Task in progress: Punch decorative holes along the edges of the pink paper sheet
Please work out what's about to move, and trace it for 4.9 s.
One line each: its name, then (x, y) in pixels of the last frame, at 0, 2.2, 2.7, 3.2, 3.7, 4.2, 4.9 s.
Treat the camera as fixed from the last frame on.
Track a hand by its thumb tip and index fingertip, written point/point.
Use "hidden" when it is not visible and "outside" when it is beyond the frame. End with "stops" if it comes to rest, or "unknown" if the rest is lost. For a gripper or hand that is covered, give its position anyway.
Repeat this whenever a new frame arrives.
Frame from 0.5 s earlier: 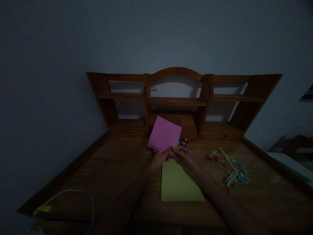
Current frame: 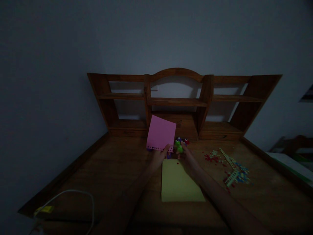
pink paper sheet: (161, 134) (159, 135) (150, 135) (147, 135) stops
green craft punch: (179, 148) (192, 145) (186, 147) (178, 151) (177, 153) stops
left hand: (169, 145)/(168, 145) (169, 145)/(169, 148) (162, 142)/(162, 145) unknown
right hand: (182, 143)/(178, 148) (195, 140)/(190, 149) (183, 146)/(185, 145) (175, 152)/(176, 148) (175, 154)/(175, 149) stops

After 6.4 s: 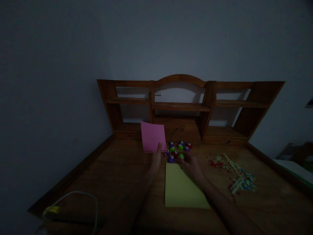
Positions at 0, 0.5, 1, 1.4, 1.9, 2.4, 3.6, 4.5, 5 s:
pink paper sheet: (154, 137) (152, 138) (150, 138) (158, 139) (158, 139) hidden (165, 140) stops
purple craft punch: (171, 159) (171, 159) (171, 159) (172, 158) (178, 152) (186, 151) (184, 153) (181, 154) (179, 154)
right hand: (180, 157)/(180, 153) (180, 157)/(179, 155) (177, 162)/(170, 154) (175, 162)/(170, 158) (180, 154)/(179, 148) (189, 149)/(188, 147) (186, 150)/(183, 150) (183, 150)/(179, 151) (181, 152)/(178, 152)

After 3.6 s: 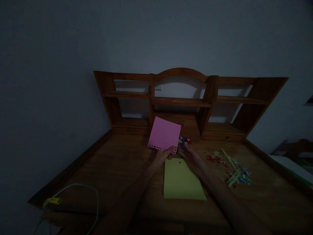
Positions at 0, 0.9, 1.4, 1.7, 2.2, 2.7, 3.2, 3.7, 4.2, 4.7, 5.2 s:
purple craft punch: (183, 148) (181, 149) (179, 149) stops
right hand: (185, 145)/(182, 145) (182, 145)/(178, 146) (181, 147)/(177, 147) (180, 148)/(177, 148) (180, 148)/(177, 147) (180, 149)/(177, 148) stops

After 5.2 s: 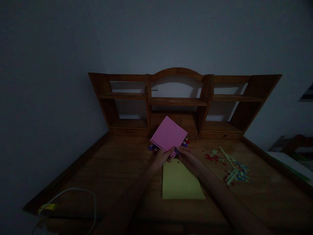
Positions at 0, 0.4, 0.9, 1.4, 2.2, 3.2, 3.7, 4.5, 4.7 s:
pink paper sheet: (168, 136) (169, 135) (169, 135) (169, 136) (169, 136) (169, 136) (169, 136) (168, 138) (168, 143)

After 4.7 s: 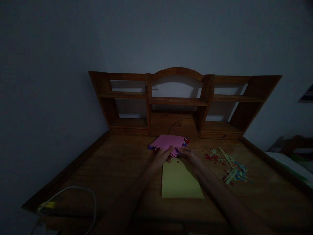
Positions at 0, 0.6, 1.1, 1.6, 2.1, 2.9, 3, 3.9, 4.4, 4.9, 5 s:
pink paper sheet: (168, 143) (169, 143) (169, 142) (158, 133) (166, 133) (163, 130) (164, 130) (167, 132) (168, 133) (170, 135) (171, 135)
left hand: (173, 147)/(173, 152) (171, 145)/(171, 149) (172, 145)/(171, 147) (166, 142)/(165, 145) (168, 142)/(167, 151) (169, 143)/(169, 148) (170, 143)/(169, 148) (172, 146)/(172, 148) (173, 147)/(173, 149) (174, 148)/(174, 151) (175, 149)/(174, 152)

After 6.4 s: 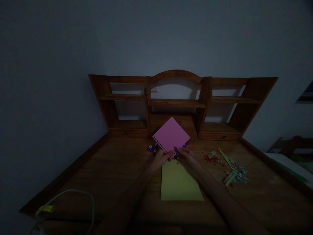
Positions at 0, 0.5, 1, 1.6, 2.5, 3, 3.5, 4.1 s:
purple craft punch: (177, 151) (178, 152) (178, 152) (177, 152) (178, 152) (180, 150) (182, 148) (187, 146)
left hand: (175, 151)/(172, 153) (175, 152)/(173, 152) (173, 150)/(174, 153) (174, 151)/(172, 151) (170, 146)/(171, 148) (170, 146)/(170, 148) unknown

